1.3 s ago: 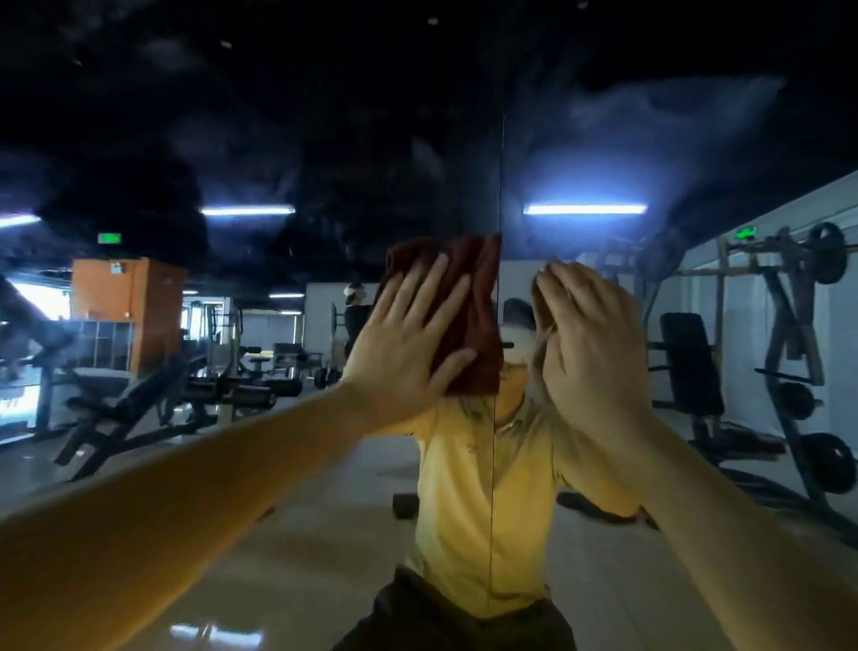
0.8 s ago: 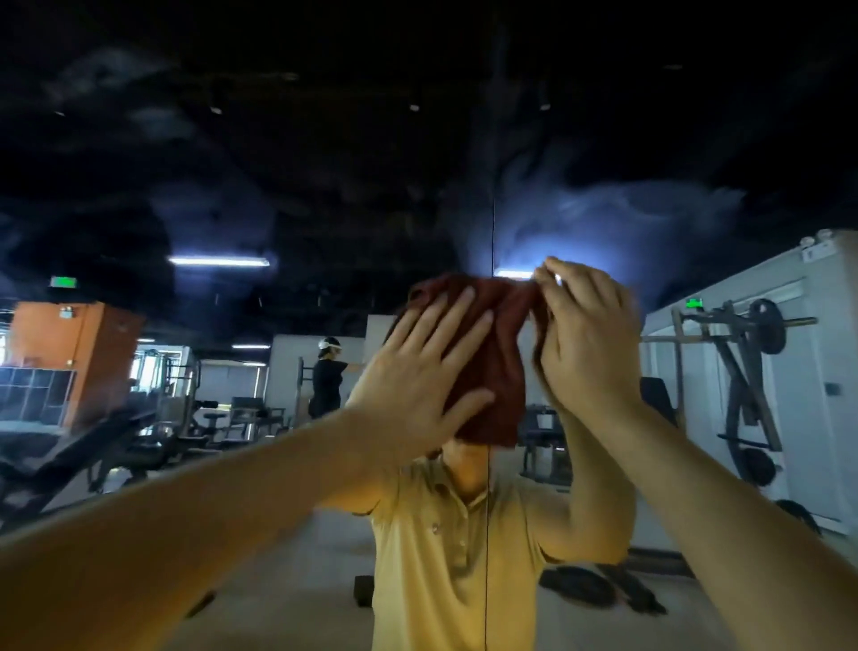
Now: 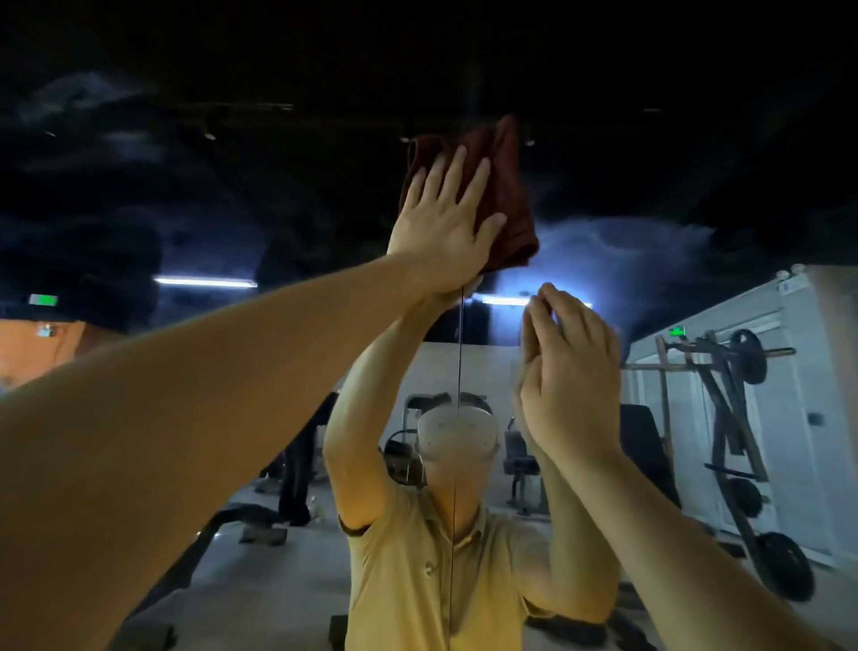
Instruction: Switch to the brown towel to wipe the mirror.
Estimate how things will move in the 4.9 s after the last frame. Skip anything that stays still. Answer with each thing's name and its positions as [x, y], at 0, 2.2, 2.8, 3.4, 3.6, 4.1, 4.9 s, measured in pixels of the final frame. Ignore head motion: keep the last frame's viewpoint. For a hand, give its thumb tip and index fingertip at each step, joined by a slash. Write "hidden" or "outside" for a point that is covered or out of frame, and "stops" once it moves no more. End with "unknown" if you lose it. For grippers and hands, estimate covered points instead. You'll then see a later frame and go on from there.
reddish-brown towel: [469, 199] [506, 162] [567, 327] [656, 310] [500, 312] [694, 375] [728, 497]
left hand: [496, 213]/[478, 159] [519, 168]/[512, 122] [574, 348]/[588, 285] [680, 318]/[672, 258] [537, 324]/[498, 266] [719, 395]/[711, 328] [745, 527]/[735, 446]
right hand: [548, 343]/[541, 300] [614, 348]/[605, 295] [727, 325]/[730, 282] [793, 335]/[801, 290] [747, 365]/[756, 314] [817, 402]/[782, 358] [829, 529]/[810, 456]

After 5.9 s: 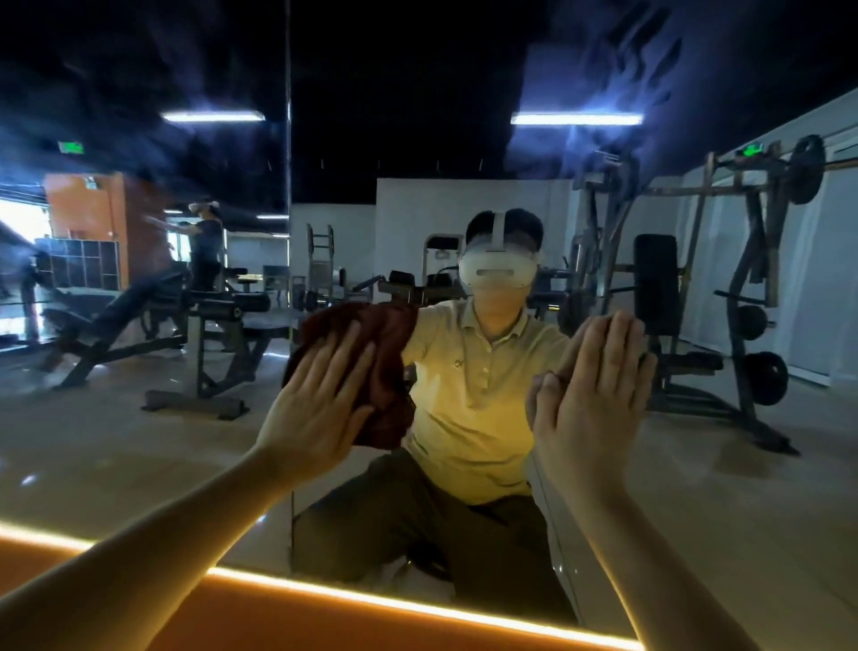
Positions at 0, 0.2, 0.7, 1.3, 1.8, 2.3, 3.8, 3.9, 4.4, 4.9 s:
reddish-brown towel: [353, 373] [366, 370] [362, 357] [693, 424] [492, 243] [664, 238] outside outside outside outside
left hand: [369, 392]/[365, 337] [398, 393]/[383, 334] [392, 378]/[392, 311] [749, 463]/[749, 382] [548, 248]/[484, 196] [689, 262]/[688, 186] outside outside outside outside
right hand: [561, 371]/[613, 322] [543, 376]/[595, 329] [563, 390]/[580, 334] [799, 397]/[778, 326] [804, 290]/[833, 224] outside/[839, 206] outside outside outside [828, 46]/outside

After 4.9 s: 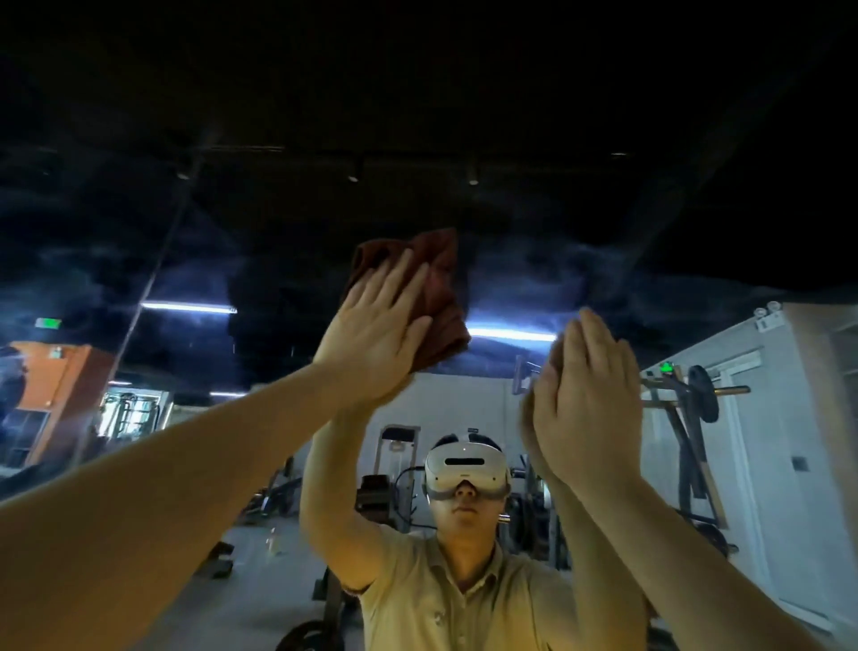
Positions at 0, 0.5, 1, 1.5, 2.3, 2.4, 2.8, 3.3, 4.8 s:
reddish-brown towel: [408, 301] [251, 277] [219, 288] [368, 359] [560, 430] [602, 487] [596, 328] [616, 252] [679, 321]
left hand: [428, 313]/[421, 261] [287, 275]/[244, 243] [241, 303]/[224, 259] [385, 369]/[377, 311] [594, 466]/[581, 394] [610, 521]/[627, 449] [626, 348]/[610, 288] [652, 259]/[626, 212] [708, 342]/[692, 280]
right hand: [550, 362]/[574, 327] [436, 382]/[451, 336] [450, 388]/[460, 342] [450, 393]/[460, 343] [668, 429]/[676, 376] [718, 431]/[727, 380] [728, 432]/[718, 389] [781, 400]/[786, 355] outside

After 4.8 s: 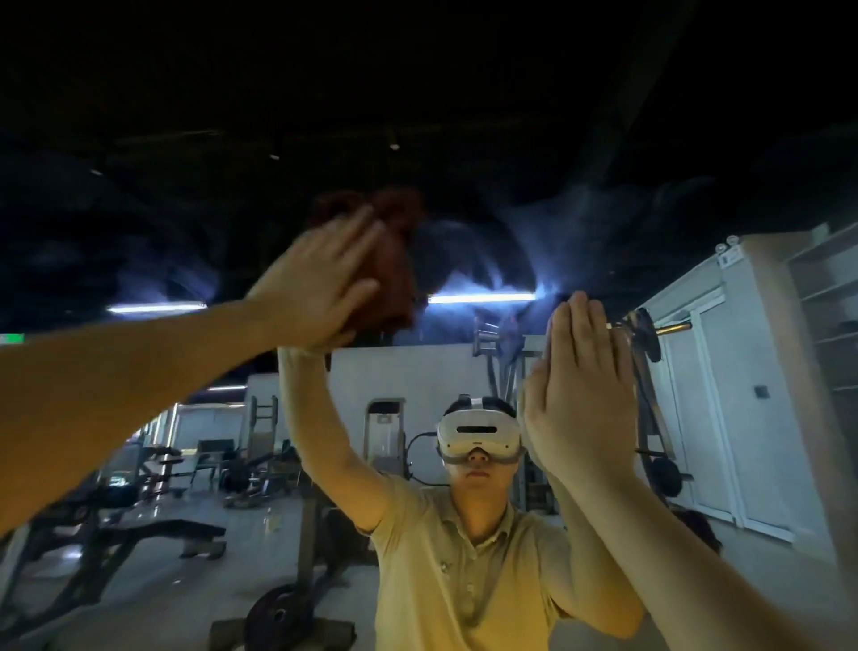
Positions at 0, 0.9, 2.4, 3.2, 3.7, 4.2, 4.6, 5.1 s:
reddish-brown towel: [359, 263] [323, 278] [159, 431] [337, 430] [382, 477] [259, 648] outside outside
left hand: [379, 279]/[379, 222] [368, 286]/[326, 235] [197, 444]/[184, 390] [363, 438]/[358, 383] [424, 491]/[391, 419] outside/[292, 574] outside/[540, 630] outside/[297, 621]
right hand: [548, 358]/[572, 305] [545, 373]/[572, 322] [539, 398]/[570, 343] [531, 431]/[558, 375] [537, 503]/[531, 437] [506, 588]/[528, 510] outside/[558, 613] outside/[494, 607]

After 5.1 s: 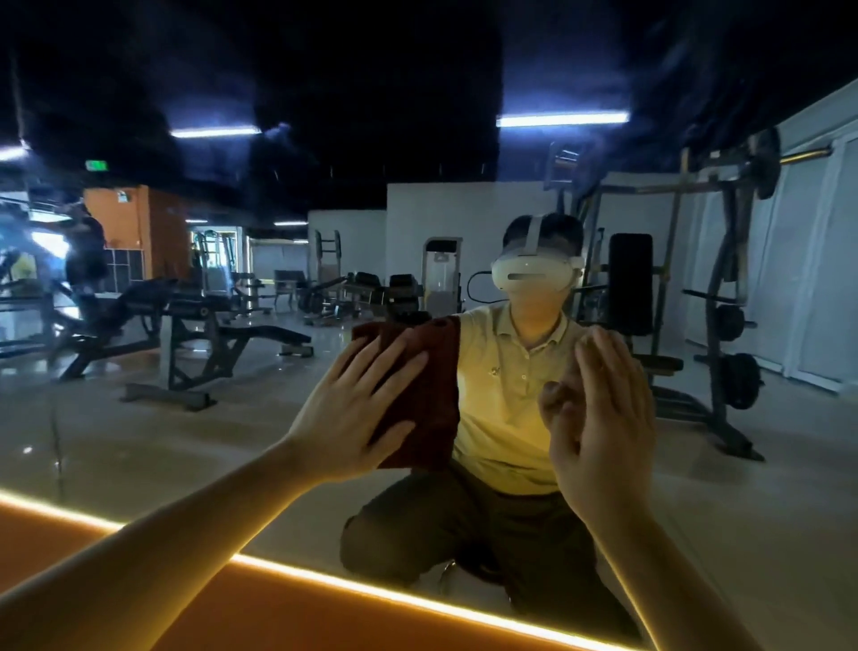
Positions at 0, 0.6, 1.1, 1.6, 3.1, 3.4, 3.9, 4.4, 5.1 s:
reddish-brown towel: [399, 392] [389, 394] [679, 429] [588, 234] [839, 112] outside outside outside outside
left hand: [416, 410]/[422, 347] [425, 403]/[416, 341] [755, 471]/[741, 372] [645, 226]/[596, 166] outside outside outside outside outside
right hand: [569, 398]/[588, 346] [561, 399]/[576, 341] [802, 427]/[808, 354] [825, 302]/[838, 240] outside outside outside outside outside

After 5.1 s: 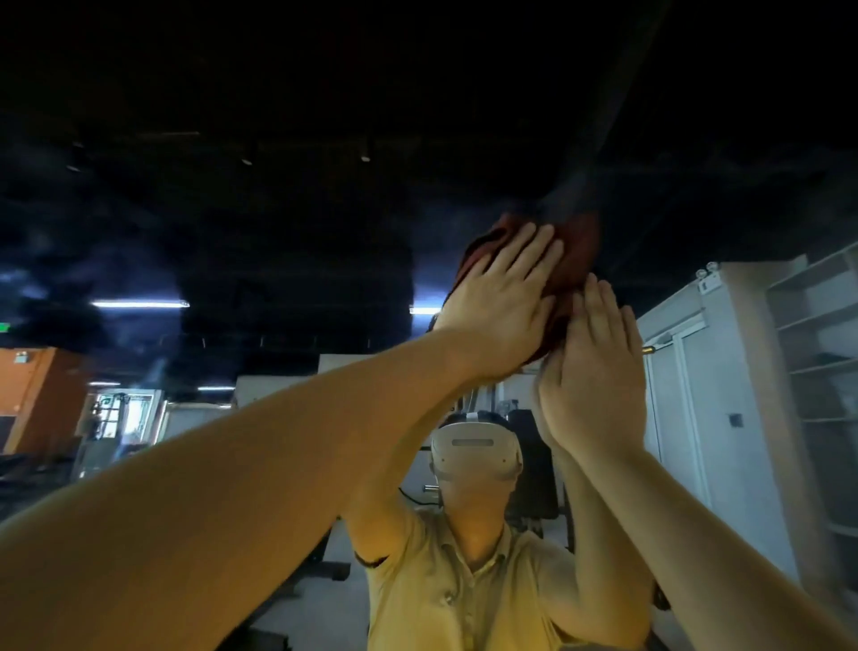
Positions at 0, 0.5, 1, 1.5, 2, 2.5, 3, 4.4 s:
reddish-brown towel: [526, 282] [392, 280] [278, 368] [506, 389] [271, 490] [297, 591] outside outside
left hand: [553, 293]/[554, 240] [436, 274]/[390, 228] [317, 373]/[292, 309] [539, 400]/[531, 340] [316, 488]/[272, 429] [334, 610]/[330, 520] outside/[504, 643] outside/[581, 599]
right hand: [561, 340]/[579, 288] [553, 340]/[575, 289] [566, 361]/[579, 308] [582, 404]/[570, 351] [538, 537]/[541, 462] [518, 602]/[526, 521] outside/[561, 575] [824, 616]/[771, 532]

